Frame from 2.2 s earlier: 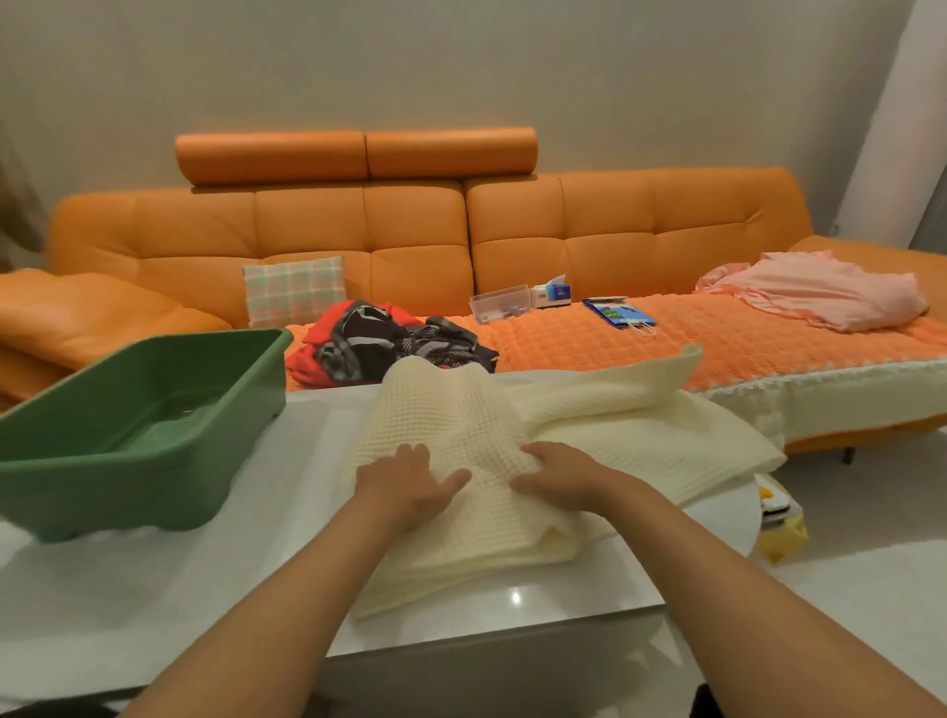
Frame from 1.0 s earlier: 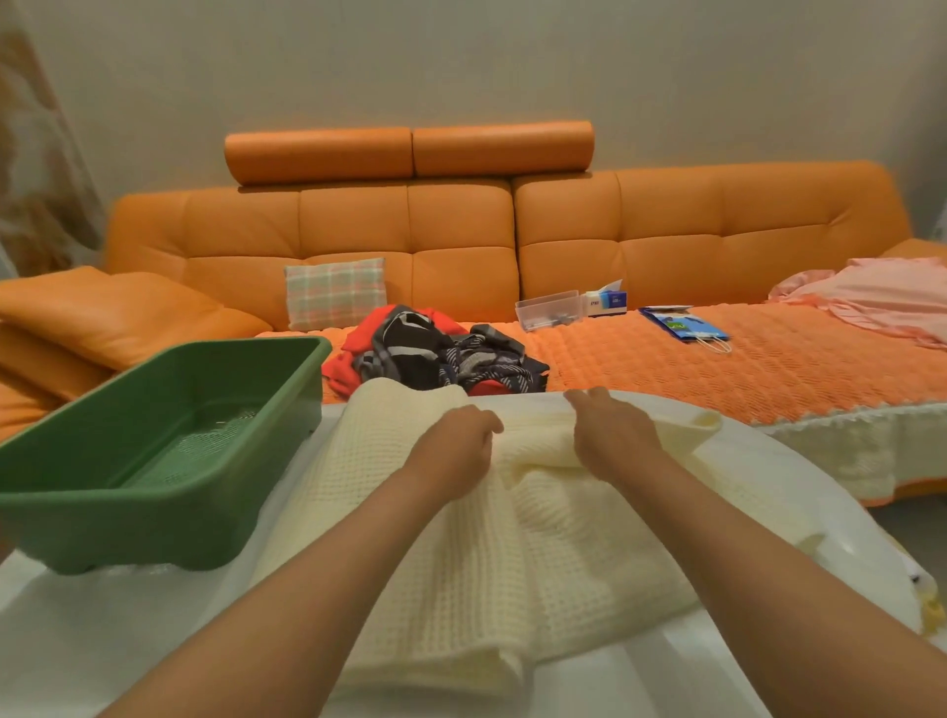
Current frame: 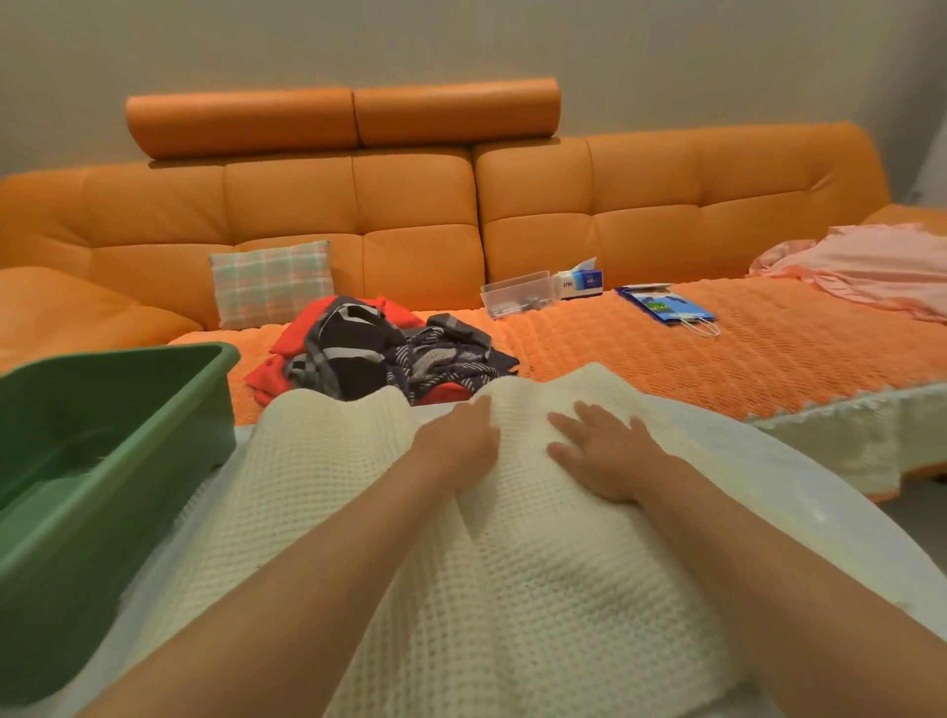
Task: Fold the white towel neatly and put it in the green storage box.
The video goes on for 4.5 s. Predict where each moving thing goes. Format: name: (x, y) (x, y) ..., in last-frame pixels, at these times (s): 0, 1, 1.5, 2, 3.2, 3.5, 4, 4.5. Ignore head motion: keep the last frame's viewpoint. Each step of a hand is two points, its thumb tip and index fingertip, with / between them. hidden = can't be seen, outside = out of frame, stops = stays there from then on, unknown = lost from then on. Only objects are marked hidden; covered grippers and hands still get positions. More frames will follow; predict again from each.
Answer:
white waffle-knit towel: (496, 533) (513, 577) (477, 585) (478, 602) (464, 543) (482, 530) (496, 547) (507, 557)
left hand: (488, 425)/(484, 415) (430, 580)/(433, 516) outside/(456, 637) outside/(470, 695) (377, 434)/(343, 445) (352, 424)/(344, 400) (371, 489)/(341, 443) (415, 537)/(403, 479)
right hand: (551, 442)/(552, 412) (452, 548)/(489, 541) (461, 585)/(449, 506) (532, 653)/(485, 641) (374, 446)/(401, 447) (474, 405)/(479, 399) (472, 440)/(480, 409) (449, 516)/(466, 463)

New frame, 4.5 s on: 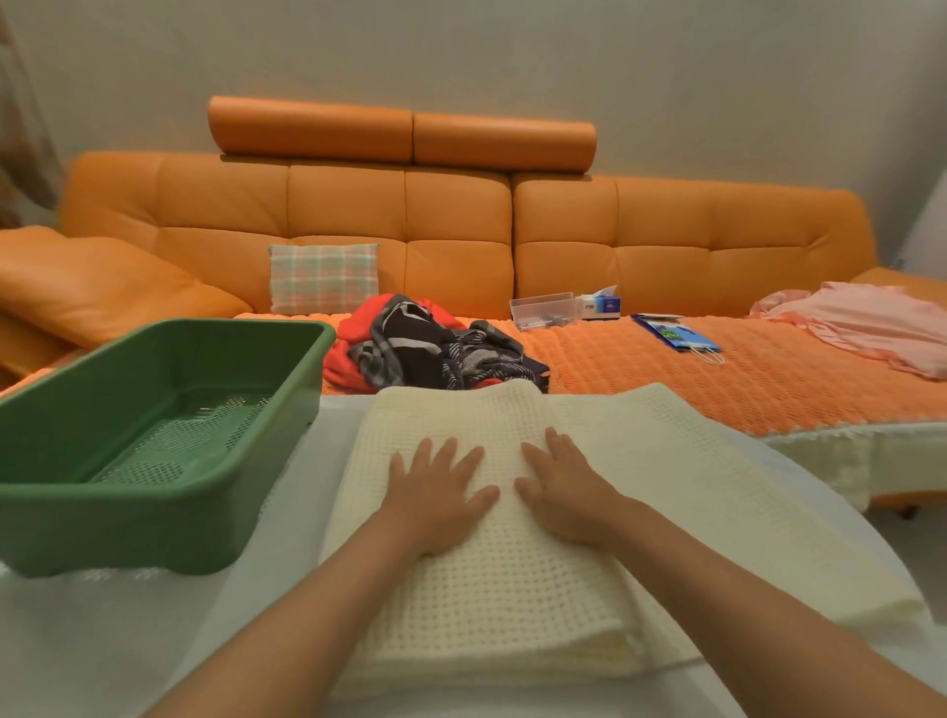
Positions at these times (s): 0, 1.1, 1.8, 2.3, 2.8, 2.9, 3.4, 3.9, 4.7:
white waffle-knit towel: (562, 511) (505, 510) (481, 530) (457, 538) (467, 529) (476, 522) (531, 525) (524, 507) (557, 505)
left hand: (493, 487)/(477, 445) (642, 507)/(632, 462) (479, 463)/(516, 460) (612, 577)/(590, 533) (631, 481)/(643, 479) (659, 487)/(680, 464) (718, 565)/(699, 493) (706, 466)/(698, 447) (717, 432)/(727, 420)
right hand: (519, 474)/(528, 438) (734, 522)/(719, 477) (615, 479)/(593, 447) (602, 506)/(574, 494) (671, 492)/(667, 501) (723, 472)/(700, 470) (794, 521)/(832, 558) (748, 507)/(757, 506) (757, 499)/(750, 532)

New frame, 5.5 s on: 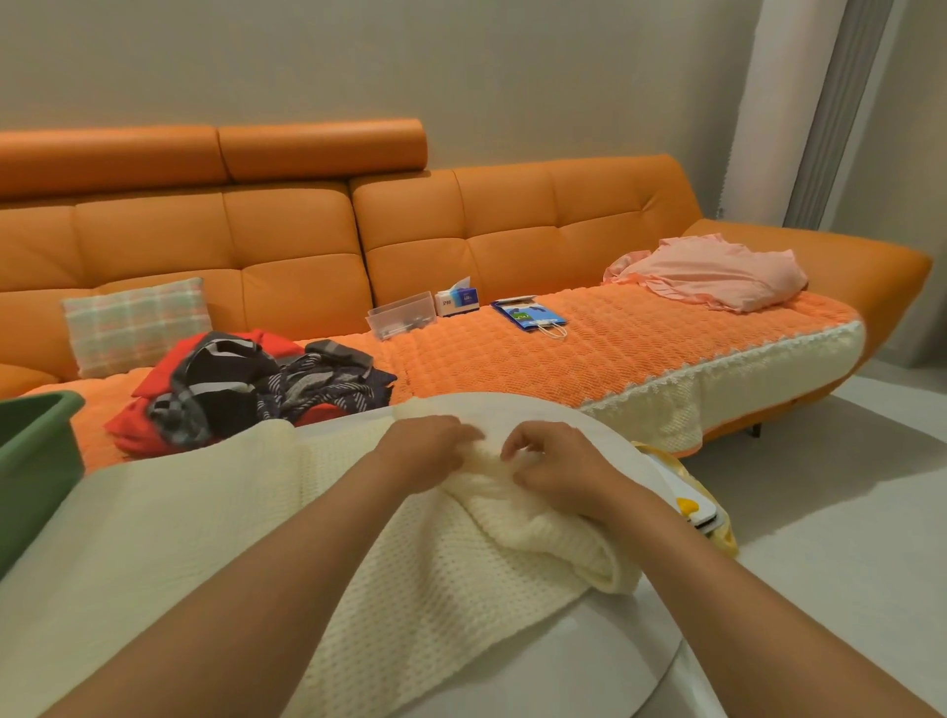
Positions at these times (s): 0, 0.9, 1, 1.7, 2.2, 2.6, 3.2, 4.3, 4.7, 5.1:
white waffle-knit towel: (318, 548) (347, 535) (348, 532) (263, 586) (251, 588) (242, 606) (247, 613) (307, 555) (306, 551) (314, 549)
left hand: (456, 452)/(481, 431) (558, 514)/(543, 468) (561, 488)/(547, 457) (370, 462)/(387, 422) (428, 554)/(459, 490) (384, 560)/(340, 621) (316, 634)/(338, 643) (330, 433)/(336, 413) (326, 449)/(337, 433) (342, 450)/(335, 455)
right hand: (520, 472)/(502, 463) (623, 464)/(637, 442) (625, 470)/(651, 482) (403, 480)/(382, 474) (461, 564)/(432, 553) (481, 596)/(447, 575) (527, 573)/(474, 553) (410, 411)/(399, 358) (432, 423)/(426, 411) (450, 415)/(454, 395)

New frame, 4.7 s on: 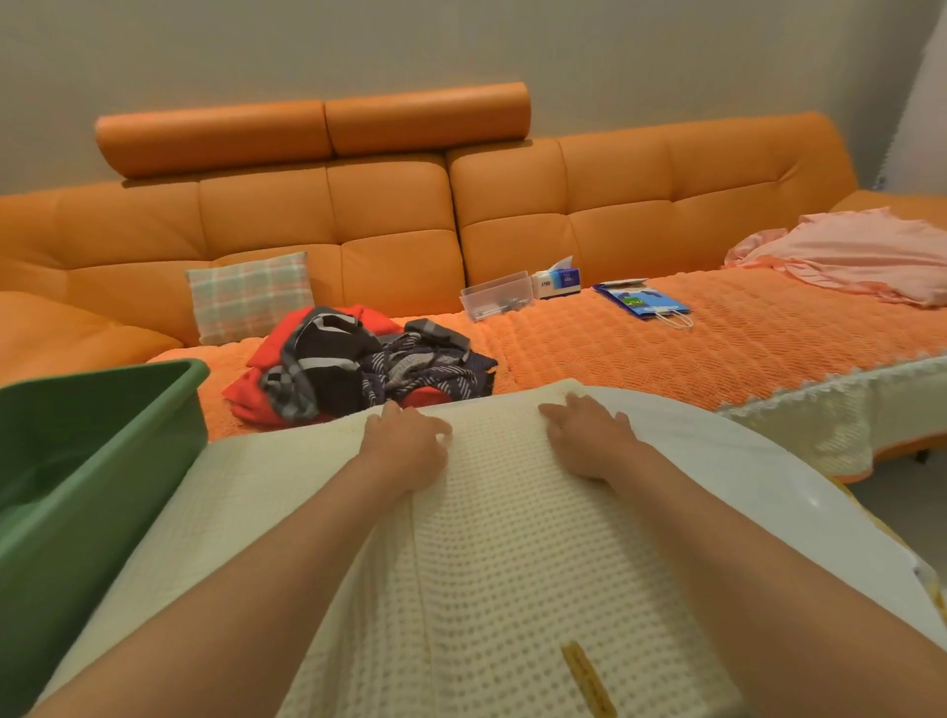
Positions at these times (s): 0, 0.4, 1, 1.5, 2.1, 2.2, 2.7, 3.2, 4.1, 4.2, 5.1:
white waffle-knit towel: (414, 548) (424, 547) (418, 582) (401, 604) (395, 602) (409, 587) (421, 598) (289, 692) (334, 590) (388, 571) (422, 525)
left hand: (439, 439)/(447, 422) (457, 443)/(449, 447) (441, 564)/(432, 597) (452, 709)/(447, 596) (608, 525)/(615, 497) (645, 508)/(663, 486) (674, 504)/(707, 499) (306, 462)/(341, 478) (219, 714)/(304, 642) outside/(374, 660) (262, 511)/(294, 494)
right hand: (553, 420)/(543, 404) (574, 412)/(575, 388) (472, 544)/(470, 489) (472, 618)/(459, 551) (722, 544)/(685, 503) (744, 550)/(736, 525) (729, 580)/(738, 569) (352, 555)/(363, 539) (427, 589)/(405, 532) (500, 543)/(484, 515) (515, 481)/(477, 454)

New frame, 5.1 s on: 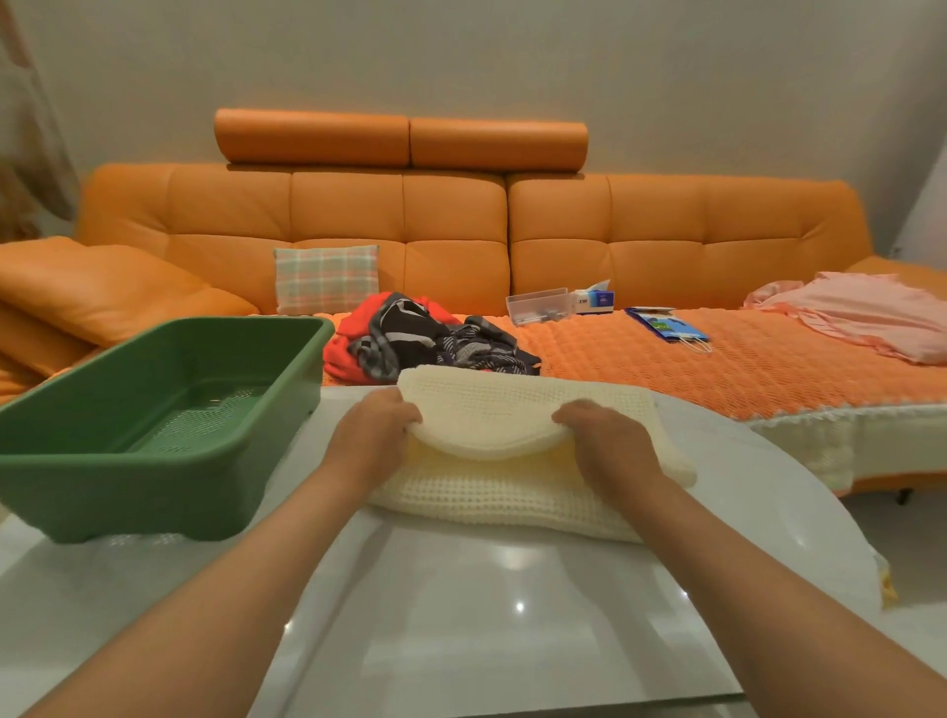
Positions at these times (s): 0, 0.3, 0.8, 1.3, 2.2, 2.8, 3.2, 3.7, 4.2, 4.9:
white waffle-knit towel: (511, 452) (510, 457) (525, 459) (518, 459) (474, 497) (477, 491) (488, 488) (470, 444) (476, 466) (435, 481)
left hand: (397, 426)/(417, 419) (378, 486)/(404, 486) (465, 464)/(468, 440) (478, 503)/(527, 475) (424, 540)/(412, 465) (401, 607)/(469, 550) (397, 513)/(411, 471) (374, 365)/(386, 336) (450, 428)/(434, 405) (425, 465)/(441, 408)
right hand: (583, 428)/(553, 408) (579, 474)/(554, 470) (616, 501)/(608, 501) (577, 493)/(561, 443) (530, 560)/(517, 484) (613, 575)/(538, 516) (609, 544)/(585, 507) (552, 368)/(547, 336) (543, 396)/(527, 383) (483, 442)/(483, 437)

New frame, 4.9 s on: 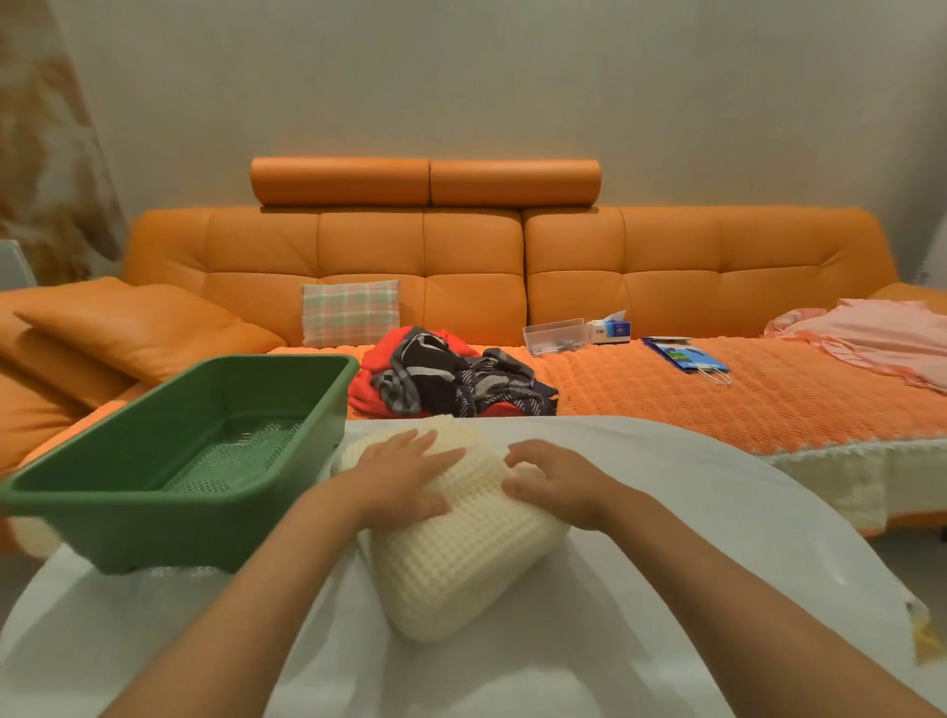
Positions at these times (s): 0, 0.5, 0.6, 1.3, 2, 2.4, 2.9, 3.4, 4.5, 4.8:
white waffle-knit towel: (456, 518) (440, 504) (440, 504) (432, 515) (483, 533) (492, 539) (487, 532) (496, 504) (482, 491) (454, 490)
left hand: (445, 502)/(461, 446) (429, 526)/(473, 468) (400, 527)/(441, 470) (414, 460)/(425, 431) (493, 533)/(478, 473) (520, 545)/(488, 480) (562, 668)/(558, 550) (444, 583)/(478, 503) (480, 437)/(450, 433) (448, 434)/(428, 408)
right hand: (501, 480)/(502, 475) (521, 518)/(516, 530) (509, 544)/(484, 548) (492, 457)/(463, 417) (585, 487)/(550, 476) (502, 485)/(514, 452) (538, 490)/(534, 452) (523, 568)/(500, 477) (505, 465)/(549, 451) (483, 455)/(505, 427)

